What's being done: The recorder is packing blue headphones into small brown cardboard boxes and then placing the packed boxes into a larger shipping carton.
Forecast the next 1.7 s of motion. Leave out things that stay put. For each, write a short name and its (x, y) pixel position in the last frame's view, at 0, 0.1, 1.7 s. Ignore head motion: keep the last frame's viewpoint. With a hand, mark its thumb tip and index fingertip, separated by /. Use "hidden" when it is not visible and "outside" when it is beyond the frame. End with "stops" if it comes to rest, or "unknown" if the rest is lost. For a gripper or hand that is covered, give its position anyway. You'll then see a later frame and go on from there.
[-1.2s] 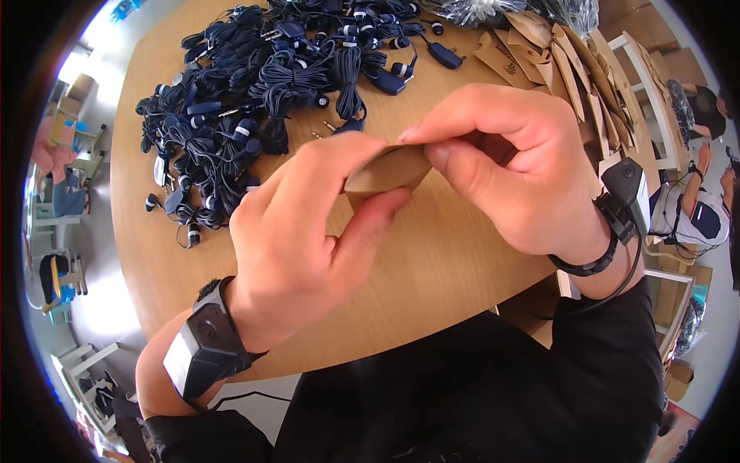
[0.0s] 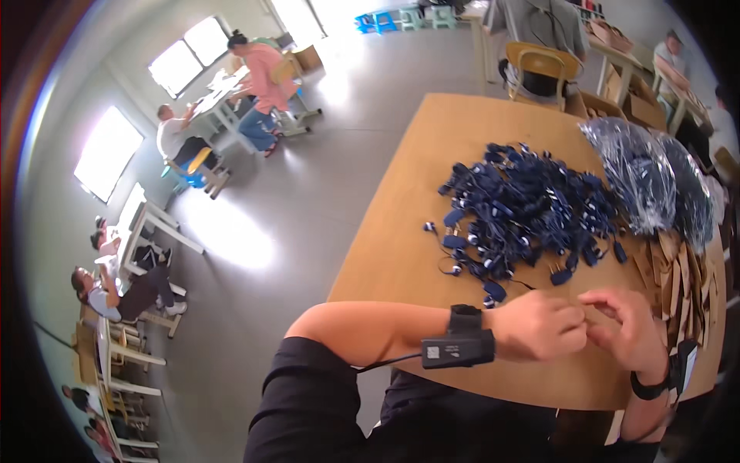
small brown cardboard box: (599, 323) (600, 325) (568, 334)
right hand: (591, 331)/(593, 307) (590, 341)/(588, 308) (561, 351)/(562, 309)

